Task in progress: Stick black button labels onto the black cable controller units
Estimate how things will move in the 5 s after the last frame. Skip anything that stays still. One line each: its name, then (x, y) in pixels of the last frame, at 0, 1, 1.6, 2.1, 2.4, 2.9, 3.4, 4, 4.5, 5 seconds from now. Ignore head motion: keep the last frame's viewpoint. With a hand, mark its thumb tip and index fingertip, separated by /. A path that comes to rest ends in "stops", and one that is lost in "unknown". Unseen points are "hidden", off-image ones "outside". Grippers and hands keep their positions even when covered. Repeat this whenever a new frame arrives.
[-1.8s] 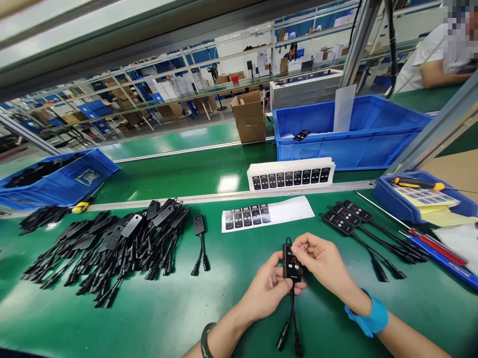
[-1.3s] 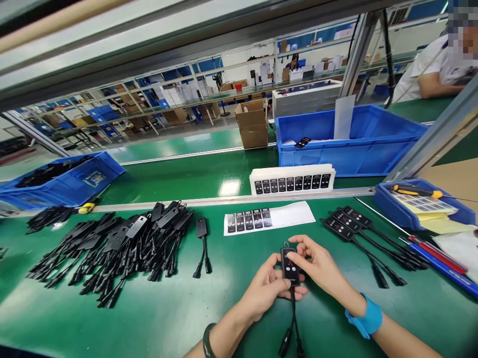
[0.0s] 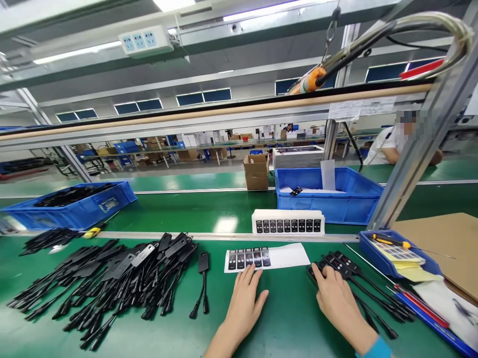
black cable controller: (314, 275) (324, 277) (324, 277) (324, 277) (324, 277) (324, 277) (324, 277) (324, 277) (324, 277) hidden
black cable controller: (203, 263) hidden (268, 286) (288, 308) (288, 307) (289, 307) (289, 308) (283, 305) (281, 303) (288, 316)
bunch of labelled black controllers: (338, 266) (338, 266) (338, 266) (338, 266) (338, 266) (338, 266) (338, 266) (338, 266) (338, 266) (328, 273)
black button label: (266, 257) (285, 264) (289, 295) (289, 305) (289, 304) (291, 305) (290, 306) (283, 304) (281, 301) (287, 316)
left hand: (264, 290)/(262, 269) (218, 266)/(212, 249) (278, 292)/(274, 287) (297, 327)/(291, 305) (297, 323)/(291, 304) (297, 316)/(291, 306) (297, 317)/(289, 307) (278, 293)/(281, 300) (282, 295)/(279, 297) (294, 328)/(288, 300)
right hand: (328, 286)/(314, 265) (297, 260)/(296, 265) (293, 278)/(295, 285) (288, 285)/(292, 293) (289, 284)/(292, 292) (288, 285)/(292, 293) (290, 287)/(291, 286) (279, 331)/(278, 277) (283, 298)/(276, 278) (322, 285)/(319, 265)

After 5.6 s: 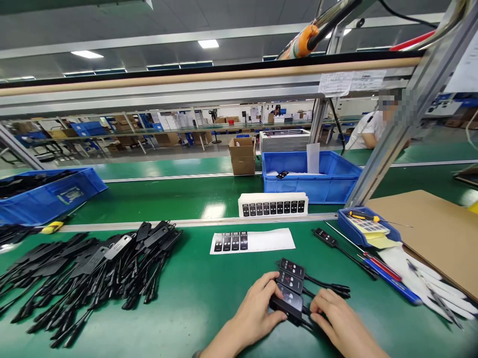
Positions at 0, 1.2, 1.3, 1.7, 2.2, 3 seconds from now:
bunch of labelled black controllers: (291, 288) (285, 300) (286, 303) (288, 299) (298, 274) (334, 315)
black cable controller: (325, 238) (323, 237) (318, 240) (304, 290) hidden hidden
left hand: (283, 320)/(284, 303) (286, 328)/(288, 277) (285, 329)/(288, 276) (279, 325)/(277, 270) (303, 288)/(293, 257) (308, 290)/(308, 268)
right hand: (315, 312)/(316, 320) (328, 243)/(322, 235) (328, 245)/(320, 236) (296, 308)/(287, 276) (298, 309)/(301, 264) (337, 345)/(314, 280)

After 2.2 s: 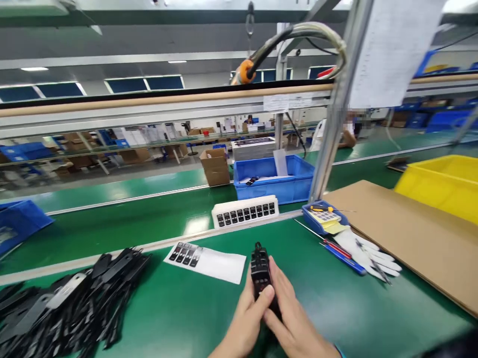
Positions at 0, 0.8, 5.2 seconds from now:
bunch of labelled black controllers: (261, 273) (300, 303) hidden
white label backing sheet: (205, 262) (205, 262) (250, 246)
left hand: (267, 285)/(262, 259) (275, 287)/(278, 266) (108, 294)/(91, 297)
right hand: (266, 307)/(268, 263) (305, 332)/(284, 276) (266, 252)/(258, 245)

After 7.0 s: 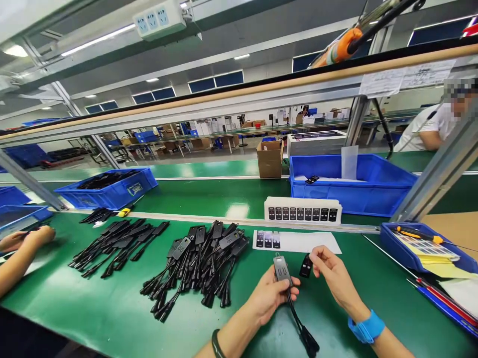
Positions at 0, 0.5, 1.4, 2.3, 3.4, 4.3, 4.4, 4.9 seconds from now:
black button label: (306, 266) (298, 288) (301, 293) (294, 290) hidden (376, 264) stops
black button label: (276, 240) (276, 240) (276, 240) (276, 240) (276, 240) (280, 242) (290, 243) (304, 259)
black cable controller: (282, 272) (293, 284) (297, 286) (293, 286) (336, 254) (376, 264) stops
left hand: (296, 280)/(290, 270) (306, 305)/(303, 280) (307, 300)/(305, 279) (288, 275)/(300, 278) (295, 287)/(295, 269) (276, 272)/(270, 254) (266, 262)/(266, 247) (229, 237)/(218, 224)
right hand: (309, 254)/(312, 261) (297, 272)/(299, 276) (297, 274)/(302, 268) (290, 286)/(287, 269) (342, 266)/(340, 248) (288, 237)/(287, 240) (299, 240)/(299, 242) (314, 254)/(315, 258)

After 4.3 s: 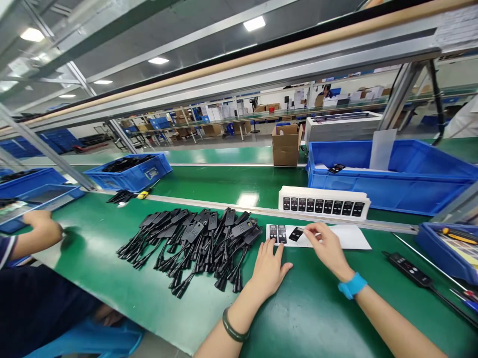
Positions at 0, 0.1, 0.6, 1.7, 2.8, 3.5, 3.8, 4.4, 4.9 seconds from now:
black button label: (296, 235) (307, 237) (324, 255) (321, 276) (321, 281) (310, 276) (310, 276) (358, 273) (398, 271)
black cable controller: hidden hidden (239, 222) (317, 276) (319, 279) (310, 275) (310, 275) (353, 260) (398, 271)
left hand: (289, 263)/(284, 245) (279, 253)/(280, 238) (243, 226)/(231, 212) (327, 296)/(317, 269) (329, 295)/(320, 274) (306, 270)/(309, 269) (311, 272)/(310, 269) (291, 262)/(295, 250) (267, 259)/(275, 242)
right hand: (306, 230)/(304, 233) (319, 234)/(318, 237) (337, 251)/(336, 255) (323, 264)/(327, 271) (320, 265)/(326, 272) (305, 291)/(304, 255) (313, 275)/(306, 251) (359, 272)/(355, 250) (296, 231)/(291, 227)

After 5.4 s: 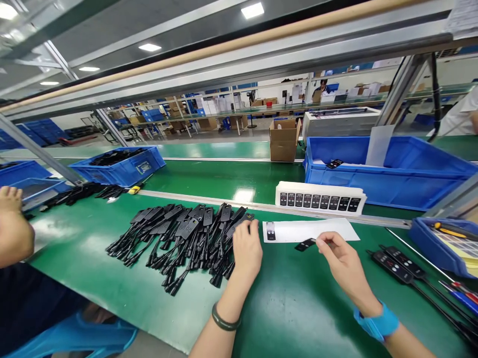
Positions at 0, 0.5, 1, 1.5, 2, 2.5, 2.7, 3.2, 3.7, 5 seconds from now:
black button label: (305, 245) (314, 255) (320, 271) (315, 275) (316, 276) (316, 277) (315, 277) (305, 270) (309, 277) (309, 279)
black cable controller: (245, 223) (240, 221) (304, 269) (312, 276) (313, 277) (314, 277) (314, 278) (304, 271) (308, 278) (308, 280)
left hand: (252, 235)/(255, 223) (246, 227)/(233, 213) (314, 280)/(304, 265) (322, 294)/(314, 269) (323, 290)/(315, 271) (324, 291)/(316, 273) (321, 293)/(314, 274) (304, 266)/(303, 264) (309, 271)/(307, 270) (313, 274)/(307, 274)
right hand: (318, 240)/(318, 244) (327, 252)/(328, 255) (323, 255)/(324, 261) (316, 261)/(318, 266) (316, 261)/(318, 267) (317, 261)/(318, 260) (315, 263)/(317, 250) (311, 269)/(302, 249) (309, 268)/(302, 252) (309, 272)/(299, 255)

